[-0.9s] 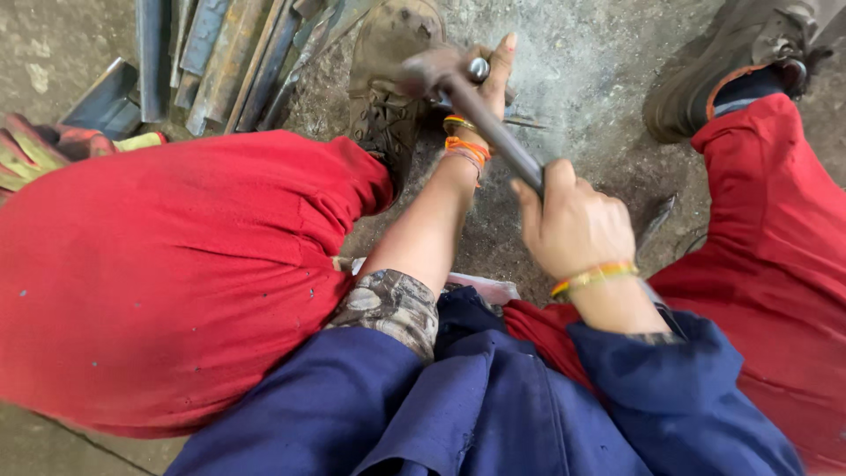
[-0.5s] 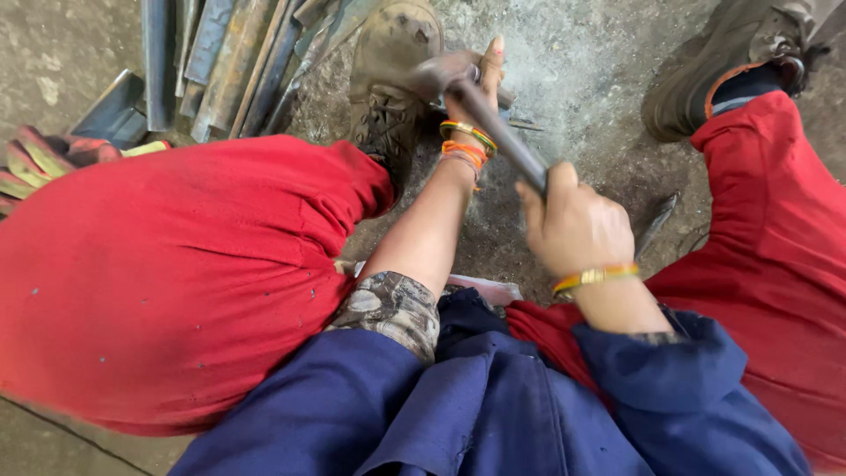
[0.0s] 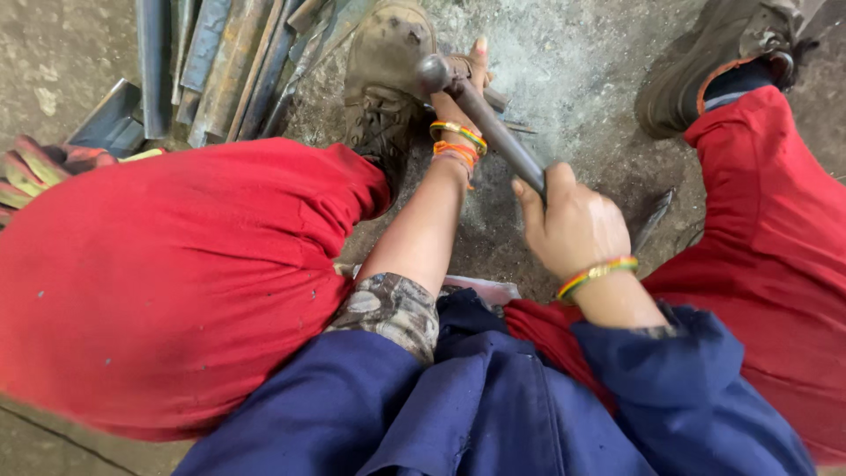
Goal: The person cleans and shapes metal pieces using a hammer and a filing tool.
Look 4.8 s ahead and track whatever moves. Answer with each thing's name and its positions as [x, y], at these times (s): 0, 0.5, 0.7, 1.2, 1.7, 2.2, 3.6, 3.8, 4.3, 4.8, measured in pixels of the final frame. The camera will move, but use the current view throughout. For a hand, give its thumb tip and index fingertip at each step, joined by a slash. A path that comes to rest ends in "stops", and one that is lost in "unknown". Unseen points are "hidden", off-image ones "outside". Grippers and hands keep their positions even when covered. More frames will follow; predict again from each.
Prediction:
ball-peen hammer with metal handle: [509, 148] [504, 158] [502, 167] [511, 144] [517, 152] [656, 105] [603, 119] [593, 123] [580, 121] [590, 122]
steel chisel: [465, 76] [462, 75] [456, 80] [453, 77] [449, 75] [445, 73] [458, 68] [463, 65] [471, 65] [483, 66]
left hand: [487, 43]/[482, 65] [485, 46]/[484, 71] [480, 48]/[480, 74] [481, 49]/[479, 71] [481, 68]/[482, 85] [466, 38]/[469, 65] [489, 46]/[484, 71] [495, 45]/[488, 71] [502, 46]/[497, 68] [515, 50]/[503, 74]
right hand: [517, 184]/[553, 190] [511, 199]/[545, 197] [509, 196]/[545, 193] [517, 182]/[553, 188] [524, 185]/[562, 197] [636, 136]/[636, 165] [586, 152]/[611, 182] [576, 157]/[605, 182] [559, 157]/[596, 172] [562, 155]/[600, 172]

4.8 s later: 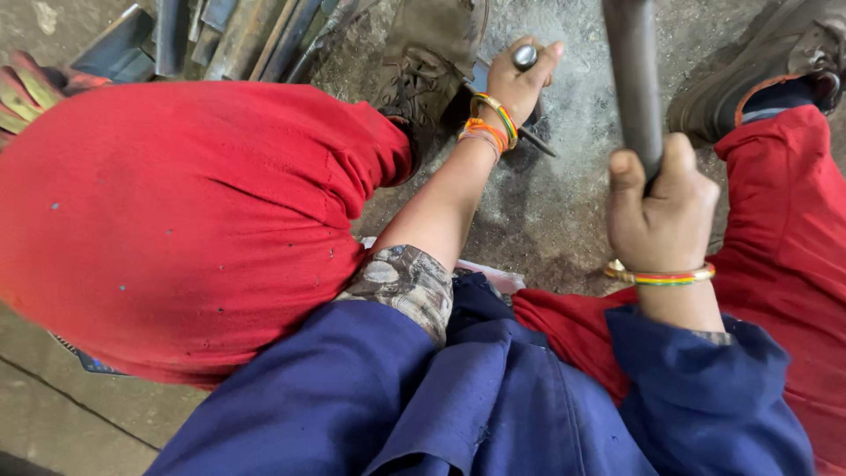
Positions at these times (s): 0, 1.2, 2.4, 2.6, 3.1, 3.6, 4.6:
ball-peen hammer with metal handle: [641, 122] [612, 136] [760, 162] [672, 166] [657, 168] [686, 164] [657, 183]
steel chisel: [524, 59] [535, 69] [611, 43] [595, 53] [581, 82] [594, 73] [595, 98]
left hand: [559, 47]/[541, 71] [575, 56]/[552, 81] [638, 64]/[620, 40] [624, 70]/[607, 55] [607, 107]/[591, 86] [620, 93]/[594, 90] [608, 125]/[592, 110]
right hand: [609, 152]/[642, 174] [605, 161]/[639, 182] [742, 172]/[708, 197] [674, 169]/[657, 197] [661, 176]/[642, 200] [682, 176]/[655, 199] [661, 196]/[642, 219]

